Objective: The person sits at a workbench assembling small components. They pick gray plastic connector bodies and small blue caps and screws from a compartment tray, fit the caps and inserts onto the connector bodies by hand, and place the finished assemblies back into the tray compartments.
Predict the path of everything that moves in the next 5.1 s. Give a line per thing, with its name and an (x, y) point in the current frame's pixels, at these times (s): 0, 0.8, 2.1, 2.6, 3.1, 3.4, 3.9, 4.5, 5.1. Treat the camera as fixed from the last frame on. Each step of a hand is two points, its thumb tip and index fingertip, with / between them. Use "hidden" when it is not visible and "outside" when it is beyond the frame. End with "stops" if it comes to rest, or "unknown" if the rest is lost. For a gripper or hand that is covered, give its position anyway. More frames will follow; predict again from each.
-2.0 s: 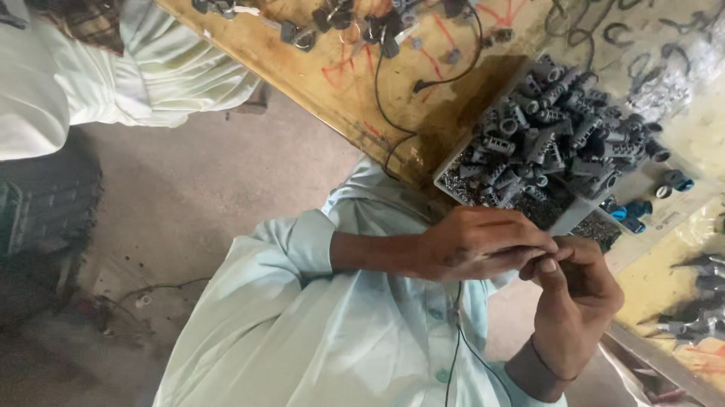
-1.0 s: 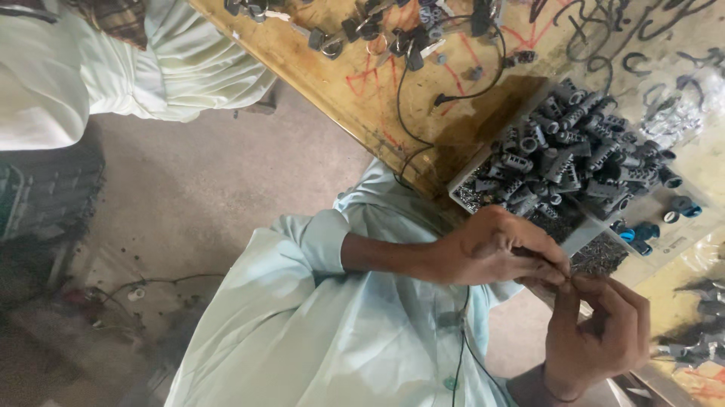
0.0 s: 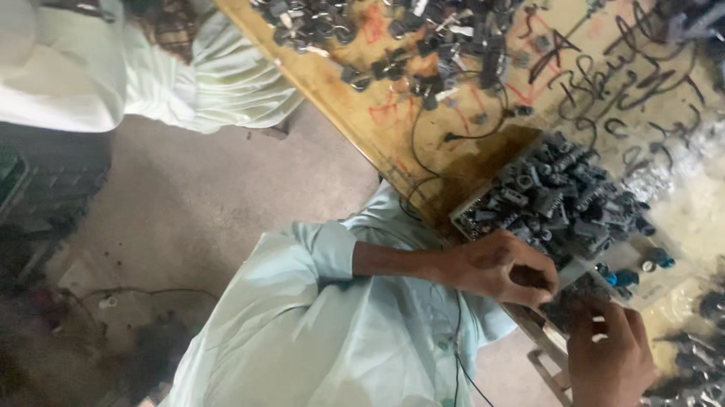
left hand: (544, 301)/(547, 294) (554, 316)/(560, 318) (556, 317)/(566, 318) (543, 325)/(546, 325) (493, 321)/(494, 320) (499, 329)/(500, 326) (503, 323)/(502, 319) (508, 304)/(495, 300) (511, 309)/(521, 294)
right hand: (581, 304)/(587, 306) (566, 324)/(561, 330) (565, 332)/(585, 329) (543, 328)/(562, 330) (573, 290)/(582, 288) (527, 272)/(545, 268) (523, 277)/(540, 268) (524, 313)/(531, 304) (514, 314)/(536, 302)

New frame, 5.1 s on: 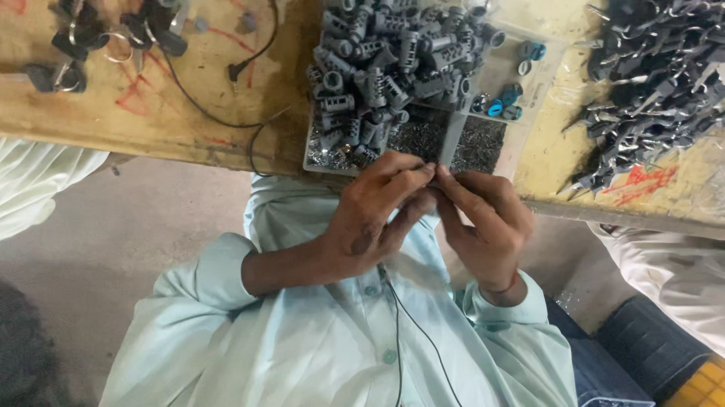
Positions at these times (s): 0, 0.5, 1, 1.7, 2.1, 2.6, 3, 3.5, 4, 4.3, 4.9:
gray slotted lock cylinder: (433, 183) hidden hidden (437, 185) (432, 186) (427, 216) (422, 200) (428, 204) (430, 210) (431, 209) (424, 208)
small blue cap: (523, 68) (523, 68) (495, 120) (461, 183) (445, 184) (445, 219) (440, 203) (447, 210) (447, 215) (446, 212) (437, 209)
black-headed keys on a ring: hidden hidden hidden hidden hidden hidden (564, 141) (589, 145) (539, 151) (580, 131) (501, 207)
left hand: (427, 197)/(426, 179) (425, 215)/(439, 210) (421, 207)/(430, 202) (424, 208)/(435, 197) (417, 203)/(422, 196) (429, 224)/(444, 202) (427, 215)/(438, 190) (434, 219)/(446, 194) (434, 225)/(448, 202) (435, 217)/(449, 196) (417, 212)/(438, 192)
right hand: (436, 194)/(444, 174) (526, 77)/(538, 79) (528, 77)/(535, 71) (470, 186)/(461, 174) (448, 187)/(452, 180) (509, 154)/(522, 143) (576, 144)/(584, 138) (624, 140)/(604, 146) (528, 156)/(542, 141) (594, 142)/(587, 132) (503, 205)/(515, 189)

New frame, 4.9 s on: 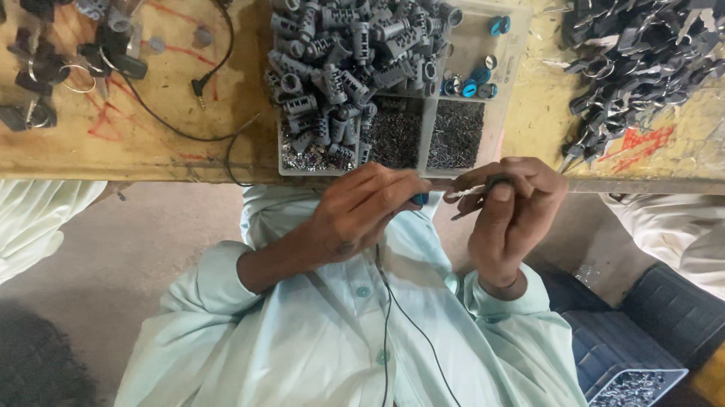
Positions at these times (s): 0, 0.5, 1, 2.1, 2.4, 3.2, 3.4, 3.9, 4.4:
gray slotted lock cylinder: (410, 199) (403, 212) (417, 185) hidden hidden (542, 96) stops
small blue cap: (421, 199) (428, 214) hidden (429, 191) (457, 170) (543, 105) stops
black-headed keys on a ring: (489, 189) (469, 177) (448, 165) (449, 184) (570, 148) (539, 135) stops
left hand: (404, 203)/(421, 181) (415, 223)/(424, 203) (423, 199)/(424, 163) (417, 197)/(431, 174) (382, 192)/(376, 164) (308, 191)/(325, 173) (308, 159)/(309, 141) (262, 72)/(260, 26) (321, 115)/(306, 90)
right hand: (492, 186)/(502, 168) (447, 214)/(426, 180) (423, 193)/(448, 176) (433, 200)/(434, 152) (525, 147)/(554, 110) (401, 153)/(407, 139) (402, 151)/(411, 142) (403, 160)/(409, 150) (400, 160)/(404, 152)

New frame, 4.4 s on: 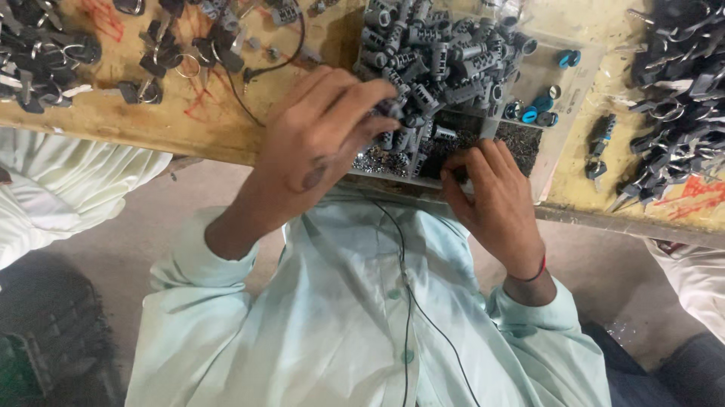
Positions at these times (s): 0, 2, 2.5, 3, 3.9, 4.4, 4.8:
left hand: (385, 122)/(378, 98) (285, 26)/outside (422, 92)/(428, 64) (331, 172)/(346, 151) (357, 173)/(354, 165) (346, 170)/(356, 152) (430, 204)/(437, 192)
right hand: (447, 176)/(454, 168) (449, 171)/(458, 164) (446, 177)/(456, 167) (458, 166)/(470, 160) (459, 170)/(470, 164) (452, 169)/(464, 165) (459, 198)/(450, 200)

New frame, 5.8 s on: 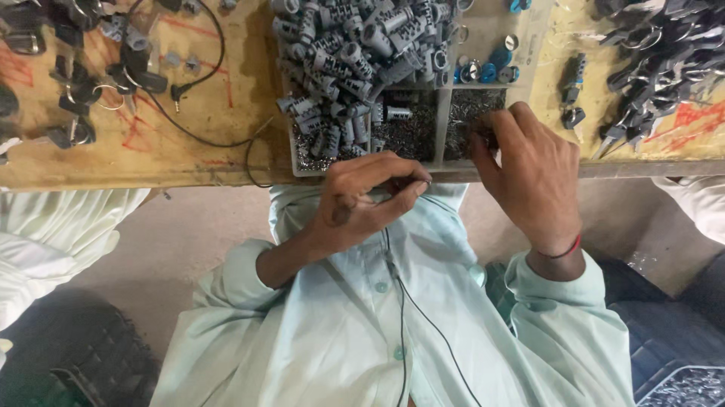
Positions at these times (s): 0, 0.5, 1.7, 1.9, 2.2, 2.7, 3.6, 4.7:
gray slotted lock cylinder: (398, 113) (398, 113) (421, 171) (429, 188) (426, 185) (419, 198) hidden (432, 177)
left hand: (420, 185)/(422, 175) (424, 180)/(432, 174) (406, 190)/(412, 183) (417, 194)/(417, 189) (413, 191)/(407, 189) (415, 200)/(403, 199) (429, 205)/(432, 192) (420, 194)/(423, 187)
right hand: (472, 138)/(483, 132) (439, 182)/(451, 175) (434, 163)/(421, 141) (443, 187)/(427, 163) (441, 176)/(430, 162) (440, 203)/(422, 182) (530, 38)/(536, 33) (455, 187)/(451, 161)

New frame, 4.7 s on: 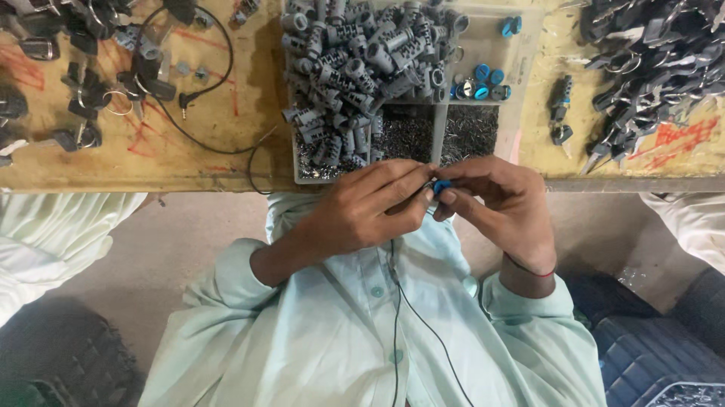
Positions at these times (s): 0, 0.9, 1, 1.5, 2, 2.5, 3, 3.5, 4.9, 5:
gray slotted lock cylinder: (562, 93) (562, 93) (569, 90) (473, 130) (445, 124) hidden hidden hidden hidden hidden
small blue cap: (561, 105) (561, 105) (575, 100) (474, 146) (447, 138) hidden hidden hidden hidden hidden
black-headed keys on a ring: (561, 132) (574, 132) (583, 142) (464, 187) (444, 167) hidden hidden hidden hidden hidden
gray slotted lock cylinder: (428, 187) (423, 196) (422, 197) (420, 201) (411, 190) hidden hidden hidden hidden hidden
small blue cap: (443, 189) (431, 193) (434, 195) (432, 201) (426, 190) hidden hidden hidden hidden hidden
gray slotted lock cylinder: hidden hidden hidden hidden hidden hidden hidden hidden (425, 181) (429, 163)
left hand: (417, 204)/(419, 196) (429, 200)/(431, 178) (430, 200)/(436, 178) (422, 203)/(427, 177) (420, 204)/(419, 174) (350, 188)/(349, 176) (329, 183)/(345, 170) (345, 184)/(352, 167) (410, 180)/(414, 164) (415, 186)/(416, 171)
right hand: (449, 198)/(446, 173) (561, 144)/(575, 140) (573, 139)/(603, 130) (442, 199)/(473, 187) (419, 215)/(449, 174) (464, 167)/(470, 143) (433, 156)/(435, 148) (424, 152)/(436, 145) (429, 167)/(438, 164) (433, 171)/(430, 158)

